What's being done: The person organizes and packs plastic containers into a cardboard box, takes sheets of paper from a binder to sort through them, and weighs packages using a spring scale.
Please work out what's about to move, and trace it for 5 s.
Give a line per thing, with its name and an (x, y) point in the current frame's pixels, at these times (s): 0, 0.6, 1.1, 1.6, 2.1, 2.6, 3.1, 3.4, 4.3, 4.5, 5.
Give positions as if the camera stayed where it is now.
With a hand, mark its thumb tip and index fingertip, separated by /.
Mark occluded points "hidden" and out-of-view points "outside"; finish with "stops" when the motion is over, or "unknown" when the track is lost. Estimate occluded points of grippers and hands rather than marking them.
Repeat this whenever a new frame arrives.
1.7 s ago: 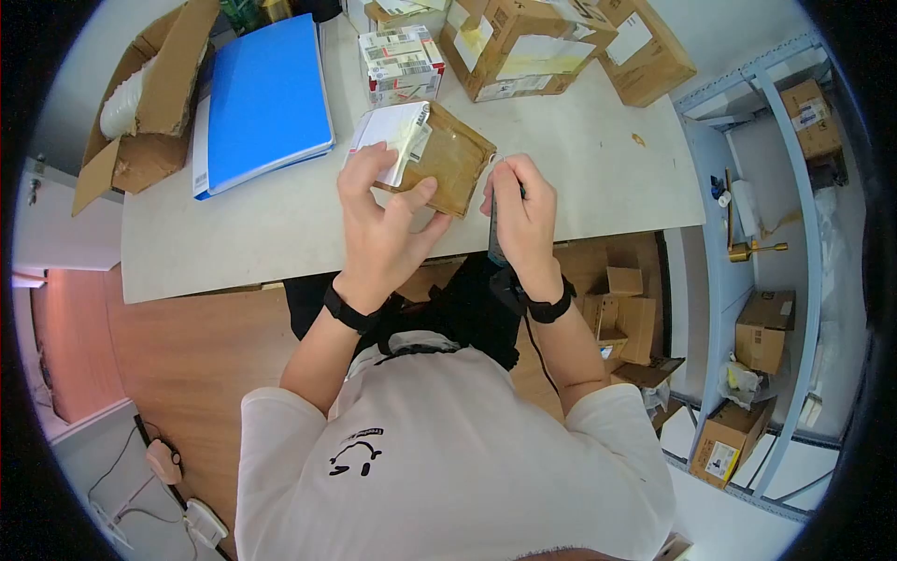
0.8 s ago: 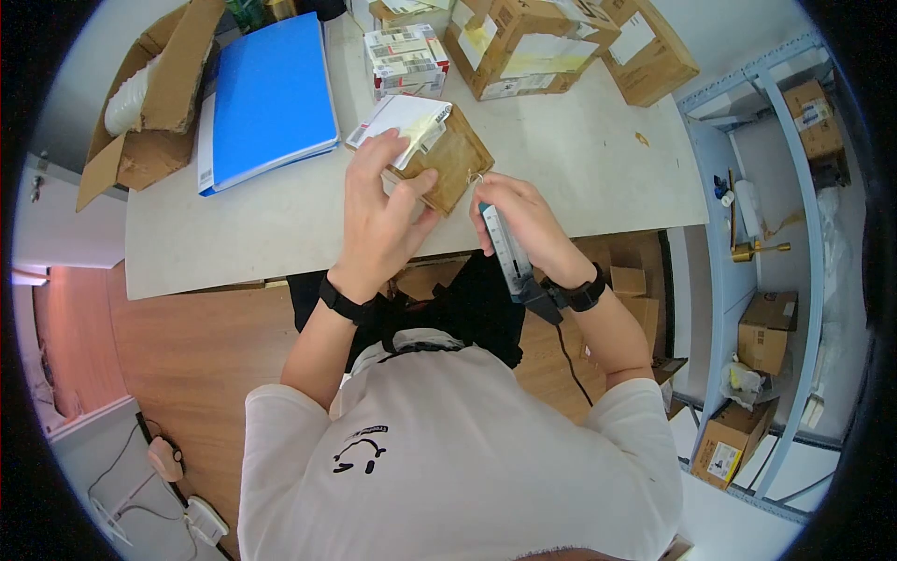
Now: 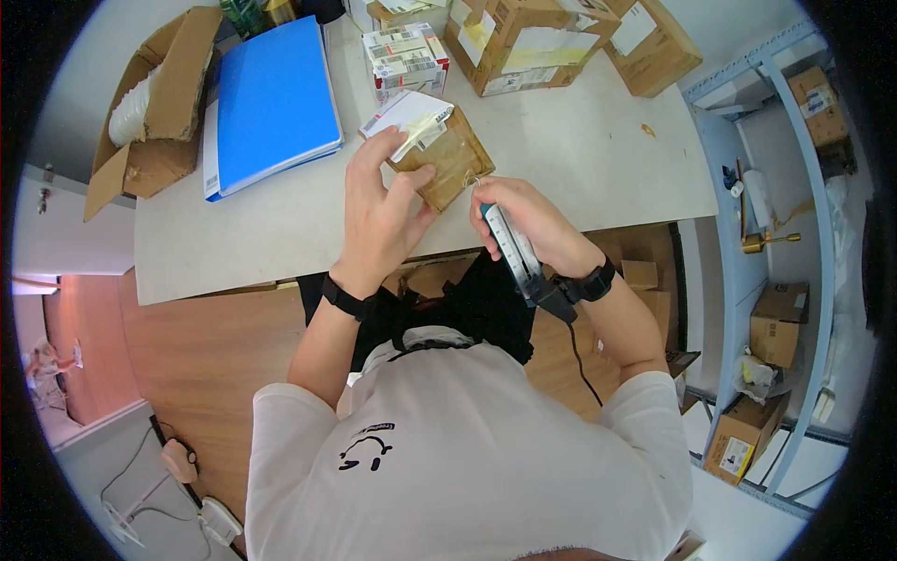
small brown taped box with white label: (430, 147) (421, 149) (417, 143) (414, 145) (402, 137) (353, 120) (359, 120) (364, 128) (420, 20) (395, 7) (307, 52)
teal spring scale: (512, 252) (505, 253) (502, 253) (508, 248) (502, 239) (484, 183) (525, 111) (511, 58) hidden hidden hidden
left hand: (429, 200)/(426, 169) (417, 200)/(413, 168) (407, 196)/(401, 160) (406, 198)/(400, 154) (410, 188)/(383, 145) (385, 163)/(333, 127) (388, 164)/(335, 128) (391, 172)/(340, 130) (375, 174)/(354, 158) (375, 180)/(358, 176) (378, 178)/(362, 173)
right hand: (480, 186)/(485, 216) (466, 184)/(473, 213) (455, 184)/(462, 211) (466, 174)/(469, 199) (476, 156)/(455, 192) (525, 218)/(493, 188) (624, 120)/(589, 100) (618, 7)/outside unknown

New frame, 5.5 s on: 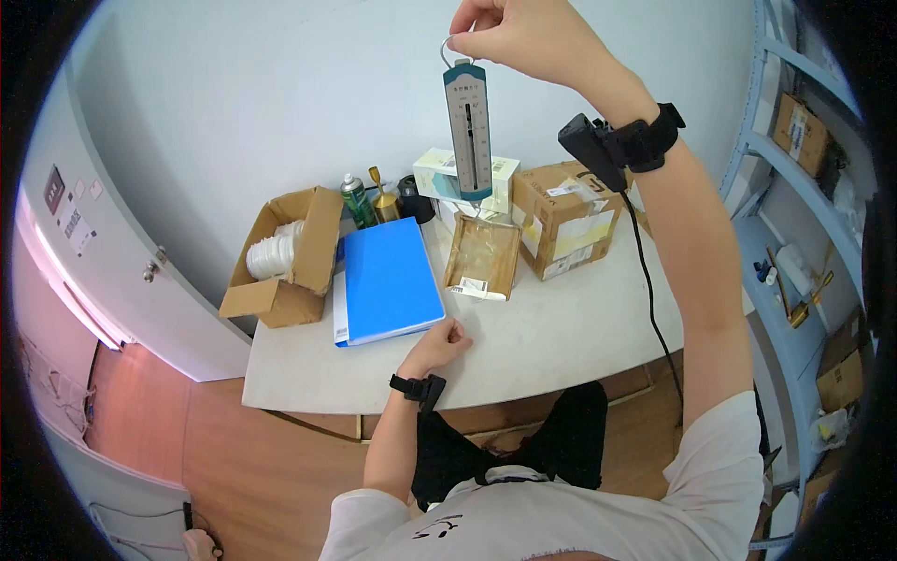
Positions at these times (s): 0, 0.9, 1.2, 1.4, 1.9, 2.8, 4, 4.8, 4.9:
small brown taped box with white label: (482, 257) (470, 285) (447, 288) (445, 281) (434, 265) (459, 285) (479, 221) stops
teal spring scale: (469, 132) (488, 200) (509, 277) (520, 300) (485, 309) (498, 334) (558, 336) (561, 347) (561, 347)
left hand: (471, 342)/(459, 340) (404, 290)/(472, 275) (395, 281)/(457, 269) (403, 283)/(441, 268) (414, 288)/(423, 264) (469, 308)/(441, 296) (524, 316)/(508, 291) (503, 344)/(502, 342) (506, 347)/(505, 345)
right hand: (463, 39)/(467, 34) (489, 127)/(490, 122) (554, 258)/(553, 252) (575, 300)/(575, 295) (511, 303)/(509, 291) (514, 288)/(511, 294) (575, 293)/(571, 293) (666, 190)/(684, 174) (670, 194)/(691, 179)

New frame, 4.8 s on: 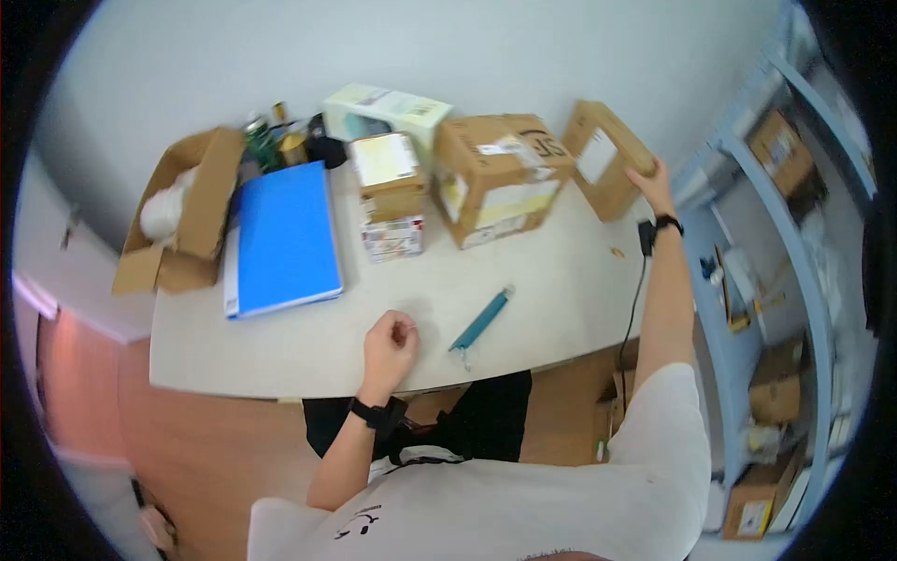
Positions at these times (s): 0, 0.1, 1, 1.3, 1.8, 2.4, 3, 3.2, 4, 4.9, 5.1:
teal spring scale: (481, 321) (481, 321) (481, 321) (481, 321) (478, 329) (516, 342) (495, 317) (490, 327) (488, 320) (484, 336) (485, 345)
flat brown cardboard box with white labels: (607, 158) (608, 159) (399, 334) (349, 319) (373, 324) (368, 338) (389, 346) stops
left hand: (407, 328)/(405, 326) (411, 332)/(409, 329) (356, 403)/(268, 270) (367, 372)/(331, 266) (350, 352)/(349, 272) (359, 376)/(358, 305) (361, 391)/(364, 326) (362, 392)/(365, 330) (365, 392)/(366, 336) stops
right hand: (625, 168)/(648, 155) (629, 173)/(655, 162) (488, 364)/(518, 275) (424, 340)/(439, 241) (480, 305)/(516, 297) (528, 289)/(522, 298) (481, 309)/(483, 307) (478, 318)/(481, 313) (483, 313)/(480, 305) (492, 328)/(487, 315) (485, 335)/(485, 329)

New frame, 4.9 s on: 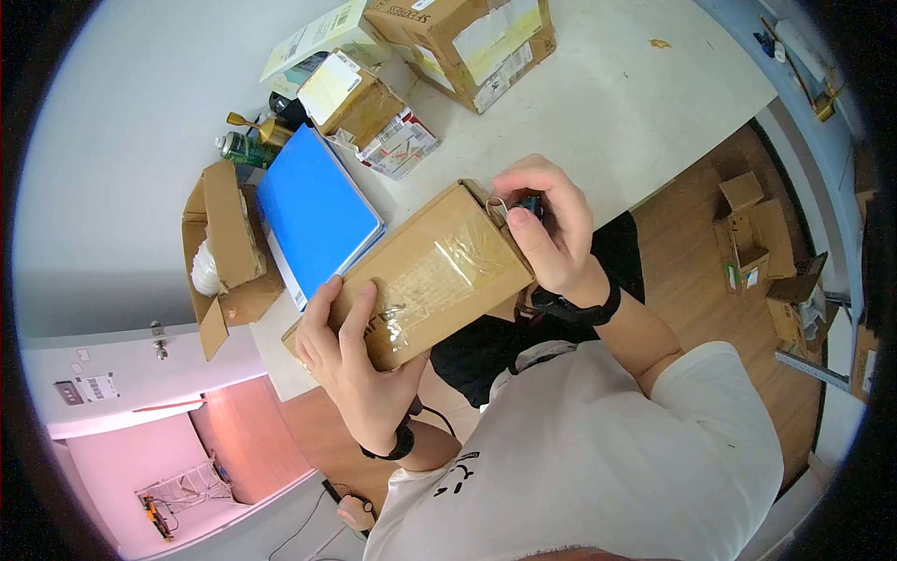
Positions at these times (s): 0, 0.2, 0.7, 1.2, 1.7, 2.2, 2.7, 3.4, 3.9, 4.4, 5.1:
teal spring scale: (530, 209) (540, 218) (583, 197) (568, 194) (589, 218) (645, 195) (679, 151) hidden hidden hidden hidden
flat brown cardboard box with white labels: (412, 278) (414, 278) (420, 279) (420, 265) (423, 265) (419, 265) (410, 268) (325, 343) (359, 184) (245, 268) (328, 398)
left hand: (418, 335)/(372, 287) (418, 335)/(374, 287) (419, 335)/(372, 286) (417, 329)/(372, 269) (415, 328)/(369, 267) (416, 324)/(371, 266) (410, 323)/(362, 268) (392, 306)/(281, 260) (348, 240)/(340, 210) (338, 244)/(341, 227) (373, 246)/(371, 238)
right hand: (515, 206)/(501, 190) (515, 216)/(513, 207) (530, 219)/(528, 209) (556, 238)/(552, 199) (590, 264)/(559, 207) (709, 241)/(675, 187) (792, 140)/(726, 106) unknown

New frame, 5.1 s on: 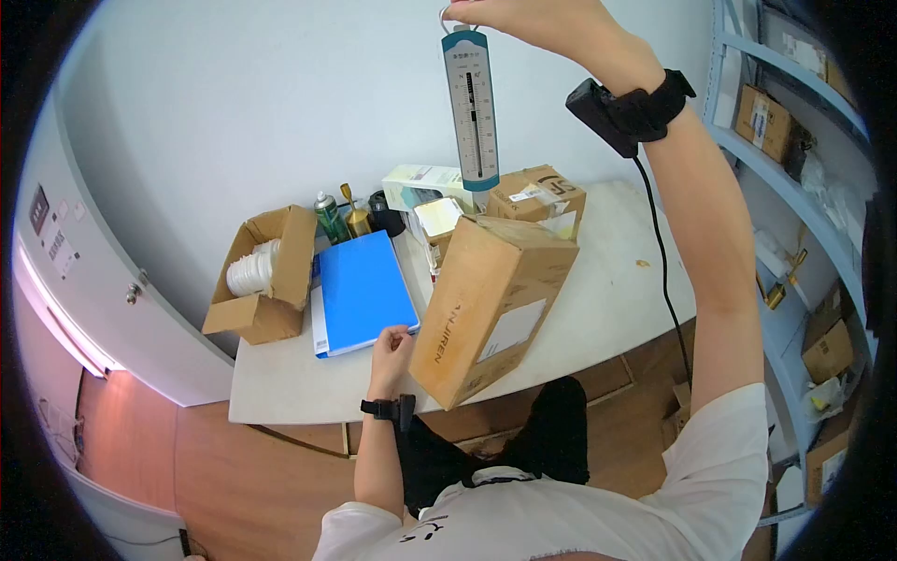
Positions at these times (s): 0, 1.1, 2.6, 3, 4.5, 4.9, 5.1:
teal spring scale: (471, 111) (478, 118) (475, 99) hidden (529, 310) (539, 313) (527, 331)
flat brown cardboard box with white labels: (491, 307) (477, 314) (478, 307) hidden (421, 303) (425, 312) (406, 310)
right hand: (457, 9)/(468, 3) (462, 13)/(474, 6) outside unknown

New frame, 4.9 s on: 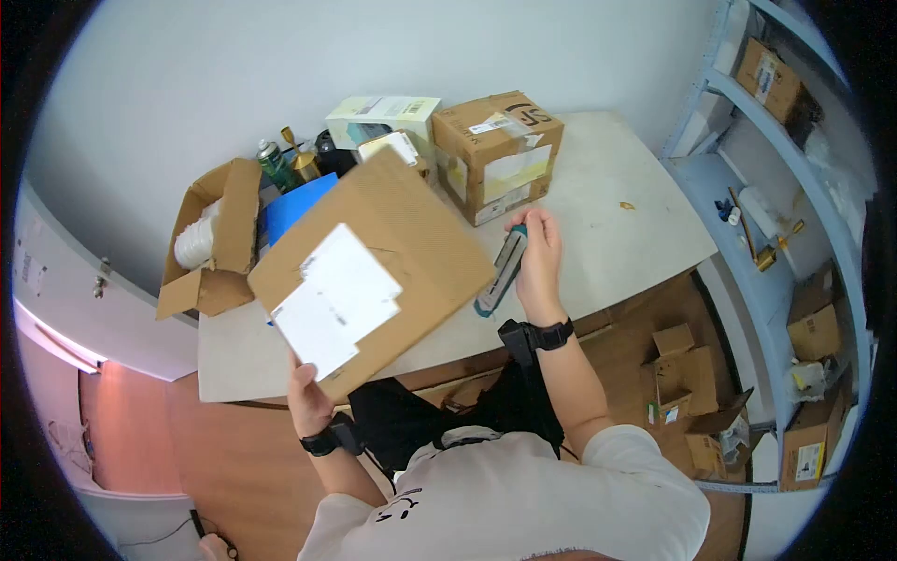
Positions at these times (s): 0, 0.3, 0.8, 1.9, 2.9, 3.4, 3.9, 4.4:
teal spring scale: (502, 271) (492, 283) hidden (480, 288) stops
flat brown cardboard box with white labels: (369, 272) (351, 268) (463, 260) (618, 177) (565, 107) stops
large SF cardboard box with yellow tape: (498, 154) (498, 154) (498, 154) (498, 154) (498, 154) (489, 135) (506, 138) (548, 142)
pale green product box: (383, 119) (383, 119) (383, 119) (383, 119) (383, 119) (388, 115) (425, 111) (455, 108)
left hand: (305, 367)/(302, 329) (296, 373)/(297, 343) (373, 335)/(369, 286) (447, 281)/(432, 251) (363, 110)/(339, 135) (370, 116)/(349, 122) (401, 108)/(398, 115) (431, 103)/(423, 111)
right hand: (529, 214)/(520, 215) (521, 237)/(515, 237) (526, 247)/(516, 241) (639, 187)/(656, 160) (589, 157)/(617, 158) (471, 166)/(480, 133) (541, 165)/(537, 138) (597, 154)/(598, 127)

